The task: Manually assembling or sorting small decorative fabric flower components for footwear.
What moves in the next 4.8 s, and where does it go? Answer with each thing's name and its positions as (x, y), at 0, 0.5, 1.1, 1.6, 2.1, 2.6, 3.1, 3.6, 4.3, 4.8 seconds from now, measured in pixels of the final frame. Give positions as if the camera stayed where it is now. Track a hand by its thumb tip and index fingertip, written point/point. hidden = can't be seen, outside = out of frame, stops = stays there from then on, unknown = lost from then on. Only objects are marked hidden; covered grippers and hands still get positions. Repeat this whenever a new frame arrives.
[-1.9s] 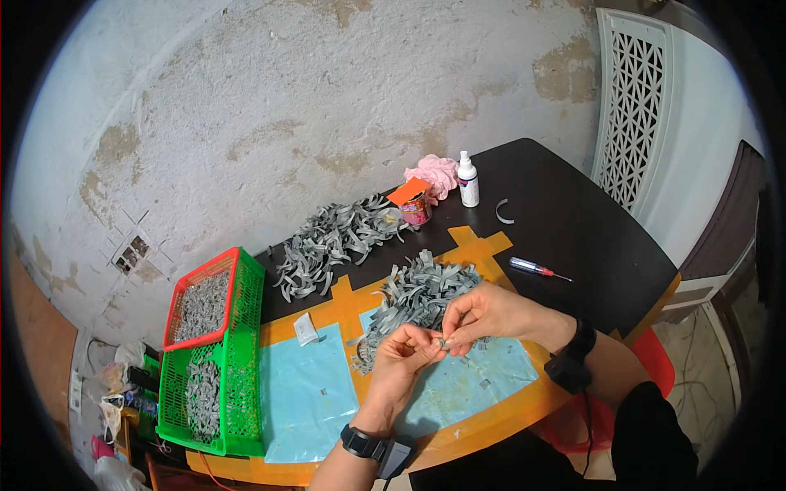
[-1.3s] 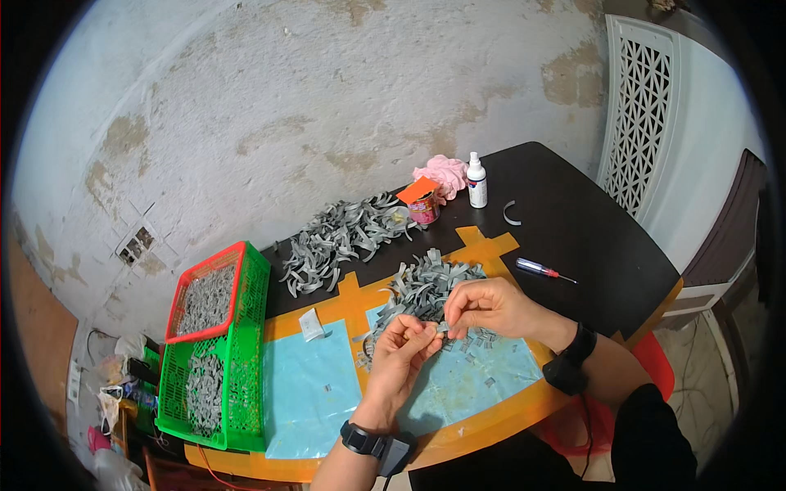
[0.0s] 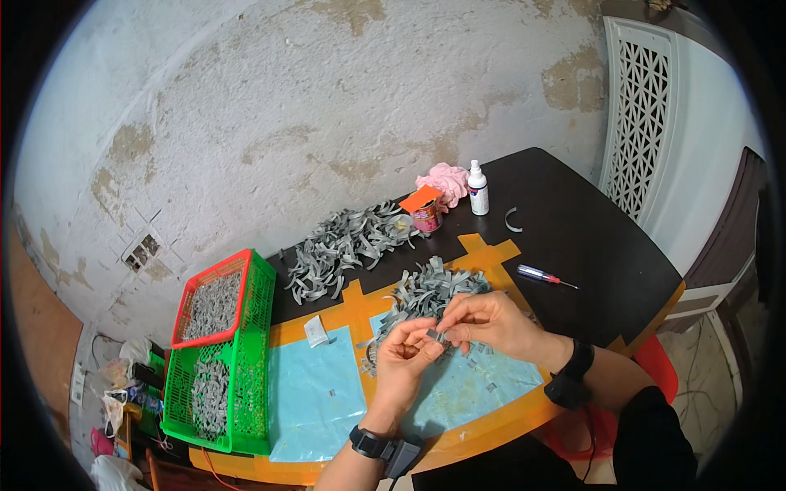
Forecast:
small grey fabric strip: (436, 336) (436, 334) (443, 342) (449, 342) (450, 347) (447, 352) (450, 350) (452, 351) (449, 348) (446, 346)
left hand: (442, 343)/(434, 318) (441, 342)/(435, 324) (448, 348)/(447, 332) (444, 346)/(442, 333) (449, 350)/(446, 337) (451, 357)/(447, 343) (451, 355)/(446, 340) (455, 359)/(450, 346) (452, 354)/(446, 340) (451, 352)/(446, 341)
right hand: (453, 333)/(444, 331) (454, 334)/(447, 331) (456, 338)/(451, 325) (459, 338)/(456, 319) (458, 343)/(455, 323) (457, 348)/(455, 329) (458, 347)/(462, 328) (459, 349)/(463, 328) (461, 339)/(453, 322) (460, 344)/(459, 326)

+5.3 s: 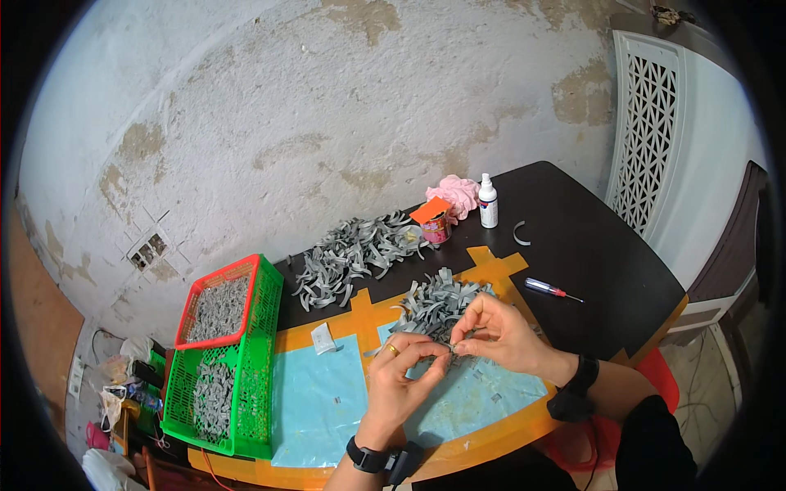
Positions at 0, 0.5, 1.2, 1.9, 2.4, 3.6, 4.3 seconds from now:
right hand: (464, 347)/(471, 328) (461, 352)/(470, 331) (459, 357)/(458, 338) stops

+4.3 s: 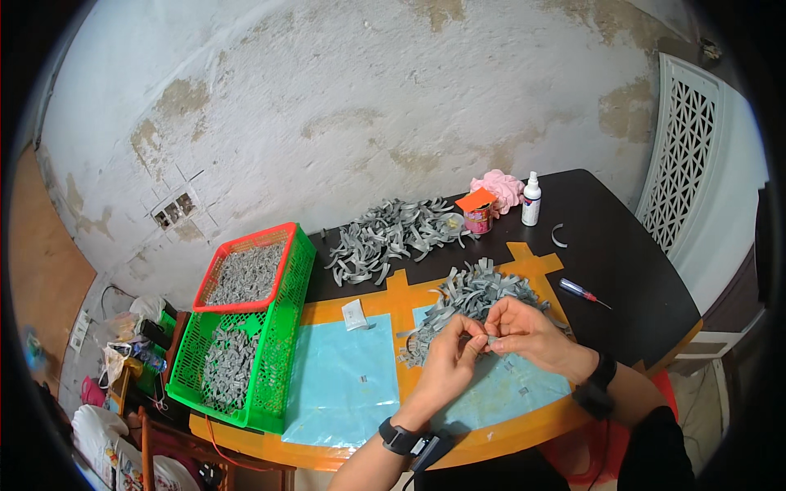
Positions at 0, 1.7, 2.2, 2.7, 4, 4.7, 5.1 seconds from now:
left hand: (486, 338)/(482, 336) (481, 342)/(481, 332) (267, 323)/(263, 315) (459, 339)/(460, 324) (482, 356)/(479, 345) (481, 339)/(477, 322) (486, 346)/(484, 328)
right hand: (498, 345)/(495, 323) (494, 345)/(489, 334) (507, 313)/(506, 305) (497, 323)/(494, 320) (496, 331)/(490, 326) (503, 329)/(495, 328) (503, 332)/(495, 332)

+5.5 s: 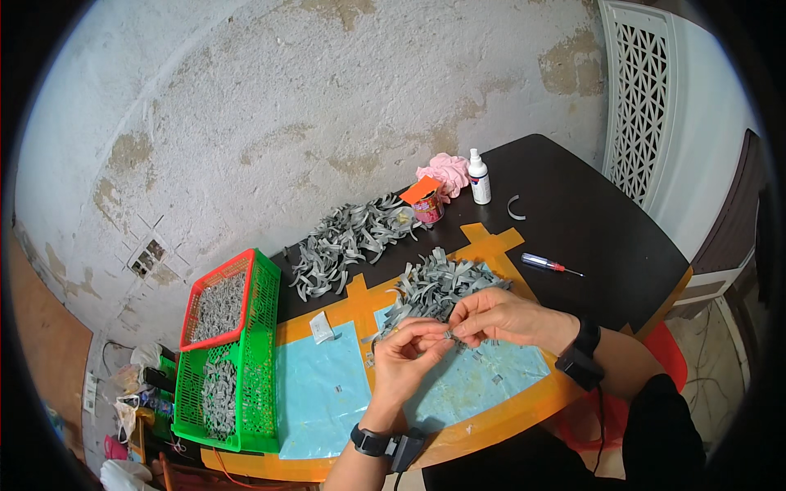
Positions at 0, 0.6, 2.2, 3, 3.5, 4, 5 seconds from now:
small grey fabric strip: (451, 335) (448, 339) (452, 343) (450, 339) (442, 332) (439, 320) (443, 324)
left hand: (450, 345)/(446, 327) (454, 344)/(453, 327) (451, 342)/(450, 334) (444, 339)/(446, 331) (440, 332)/(438, 330) (432, 328)/(428, 325) (447, 337)/(441, 319)
right hand: (461, 329)/(456, 330) (460, 334)/(458, 320) (461, 337)/(461, 337) (461, 330)/(456, 331) (454, 331)/(447, 326) (459, 313)/(454, 311) (456, 321)/(448, 312)

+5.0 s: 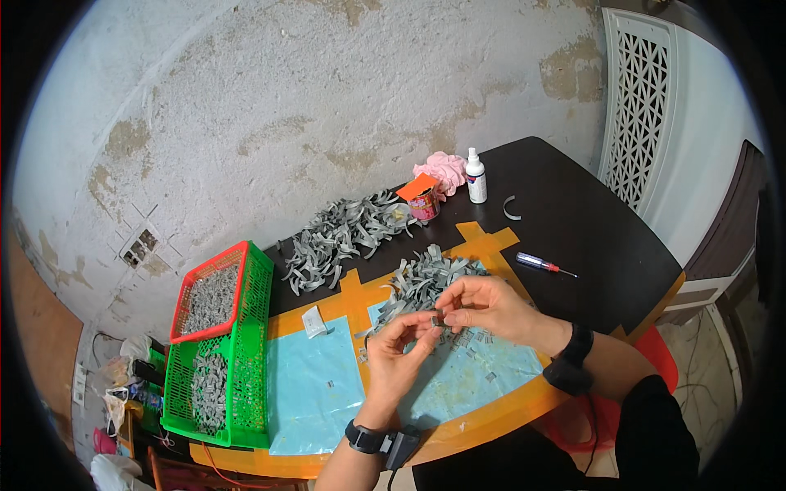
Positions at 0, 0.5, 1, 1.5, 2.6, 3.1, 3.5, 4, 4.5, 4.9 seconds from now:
small grey fabric strip: (438, 320) (446, 331) (452, 334) (435, 339) (433, 334) (436, 337) (439, 346) (441, 342) (435, 332) (444, 336)
left hand: (442, 334)/(437, 315) (442, 338)/(437, 320) (443, 345)/(444, 333) (441, 343)/(436, 327) (438, 338)/(436, 318) (444, 344)/(440, 327) (445, 352)/(442, 334) (448, 350)/(444, 331) (440, 342)/(431, 328) (441, 342)/(435, 332)
right hand: (451, 318)/(443, 309) (454, 328)/(452, 324) (458, 333)/(455, 334) (454, 332)/(450, 331) (452, 331)/(447, 315) (453, 329)/(443, 309) (452, 342)/(449, 321) (453, 338)/(451, 321) stops

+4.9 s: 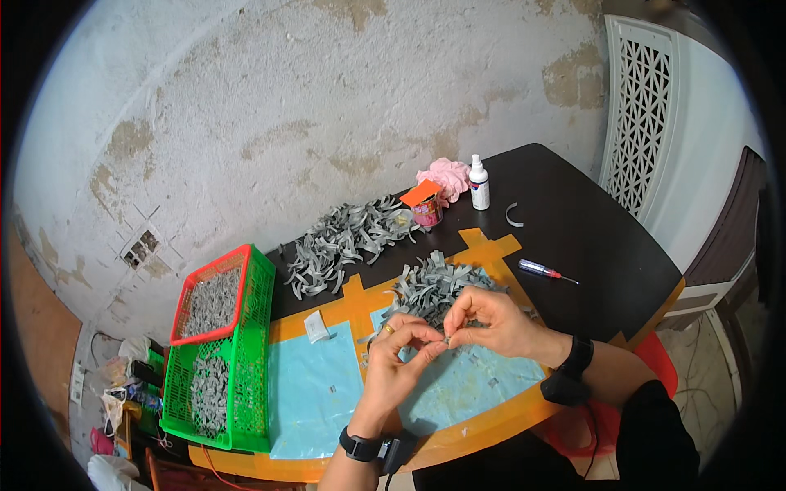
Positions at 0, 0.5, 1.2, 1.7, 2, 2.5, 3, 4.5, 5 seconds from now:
left hand: (444, 347)/(438, 338) (446, 349)/(438, 346) (439, 337)/(439, 341) (448, 343)/(439, 328) (444, 341)/(438, 335) (441, 339)/(436, 337) (437, 337)/(433, 335) (212, 360)/(208, 353) (433, 361)/(425, 346)
right hand: (454, 340)/(459, 324) (451, 347)/(452, 330) (453, 342)/(450, 330) (456, 335)/(455, 326) (455, 335)/(452, 327) (455, 340)/(455, 333) (455, 339)/(460, 334) (466, 314)/(464, 307) (466, 304)/(462, 301)

